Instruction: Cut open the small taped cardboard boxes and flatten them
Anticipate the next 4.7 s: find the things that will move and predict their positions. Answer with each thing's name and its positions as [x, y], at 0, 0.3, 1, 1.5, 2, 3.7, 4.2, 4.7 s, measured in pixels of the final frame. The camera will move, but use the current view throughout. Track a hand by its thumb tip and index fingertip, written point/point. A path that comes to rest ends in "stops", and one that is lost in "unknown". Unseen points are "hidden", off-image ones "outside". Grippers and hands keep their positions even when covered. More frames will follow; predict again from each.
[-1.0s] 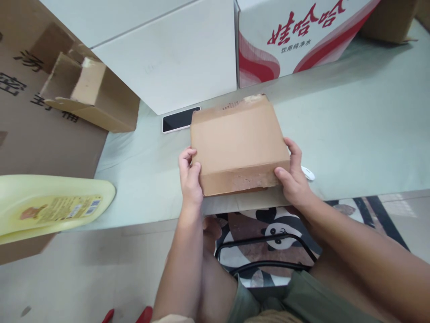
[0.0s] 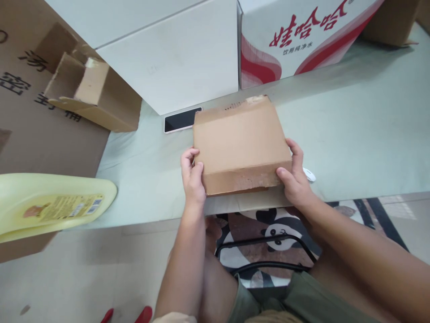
wide brown cardboard box: [241, 145] [240, 145] [240, 146] [241, 146] [240, 146] [241, 142] [247, 142] [253, 143]
left hand: [201, 163]/[195, 154] [201, 163]/[195, 155] [201, 163]/[195, 154] [201, 162]/[195, 154] [202, 162]/[195, 154] [193, 158]/[195, 150] [203, 156]/[198, 142] [203, 162]/[205, 144]

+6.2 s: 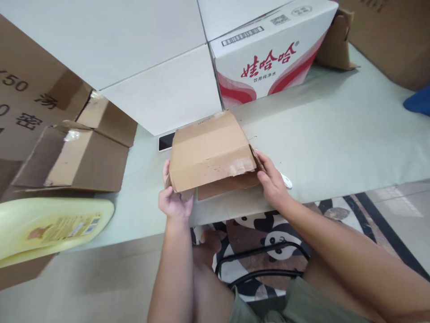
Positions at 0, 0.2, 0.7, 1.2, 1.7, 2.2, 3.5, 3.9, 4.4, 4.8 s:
wide brown cardboard box: [212, 155] [217, 156] [218, 157] [219, 157] [219, 157] stops
left hand: [171, 186]/[169, 162] [171, 182]/[173, 162] [177, 173]/[179, 166] [175, 172]/[180, 166] stops
right hand: [255, 170]/[252, 153] [258, 170]/[255, 155] [259, 167]/[255, 157] [259, 168]/[255, 159] [261, 167]/[255, 159] [262, 168]/[255, 160] [266, 166]/[256, 162] stops

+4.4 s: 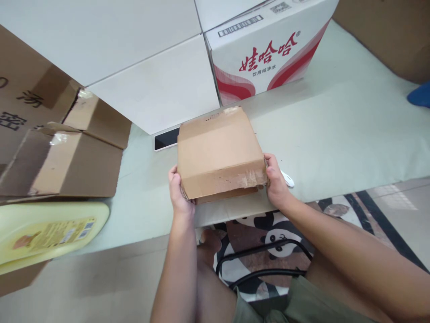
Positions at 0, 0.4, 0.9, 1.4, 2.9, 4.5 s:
wide brown cardboard box: [221, 154] [221, 154] [219, 152] [225, 134] [202, 129] [222, 146]
left hand: [174, 172]/[179, 168] [173, 173]/[179, 168] [182, 178]/[177, 163] [208, 182]/[186, 158] [186, 179]/[192, 177] [161, 179]/[165, 173]
right hand: [268, 165]/[257, 160] [268, 165]/[257, 160] [275, 167]/[255, 155] [256, 171]/[259, 148] [226, 185]/[226, 154] [228, 181]/[225, 171]

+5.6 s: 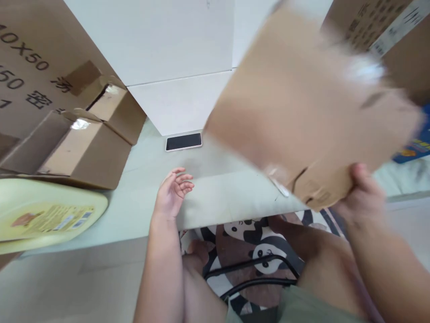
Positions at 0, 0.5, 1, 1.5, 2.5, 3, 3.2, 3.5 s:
wide brown cardboard box: [312, 112] [359, 77] [336, 100] stops
narrow open-topped cardboard box: [77, 153] [77, 153] [77, 153] [77, 153] [187, 192] [213, 173] [220, 170] [222, 189]
left hand: [179, 171]/[183, 171] [178, 172]/[183, 172] [166, 177]/[176, 176] [134, 189]/[140, 196] [64, 212]/[82, 195] [163, 167]/[167, 167] [181, 162]/[176, 162] [167, 170]/[185, 187]
right hand: [351, 164]/[340, 162] [333, 114]/[334, 121] [299, 121]/[297, 115] [145, 173]/[132, 165] [208, 202]/[203, 203] [247, 181]/[248, 161] [263, 171]/[263, 151] [262, 175]/[256, 166]

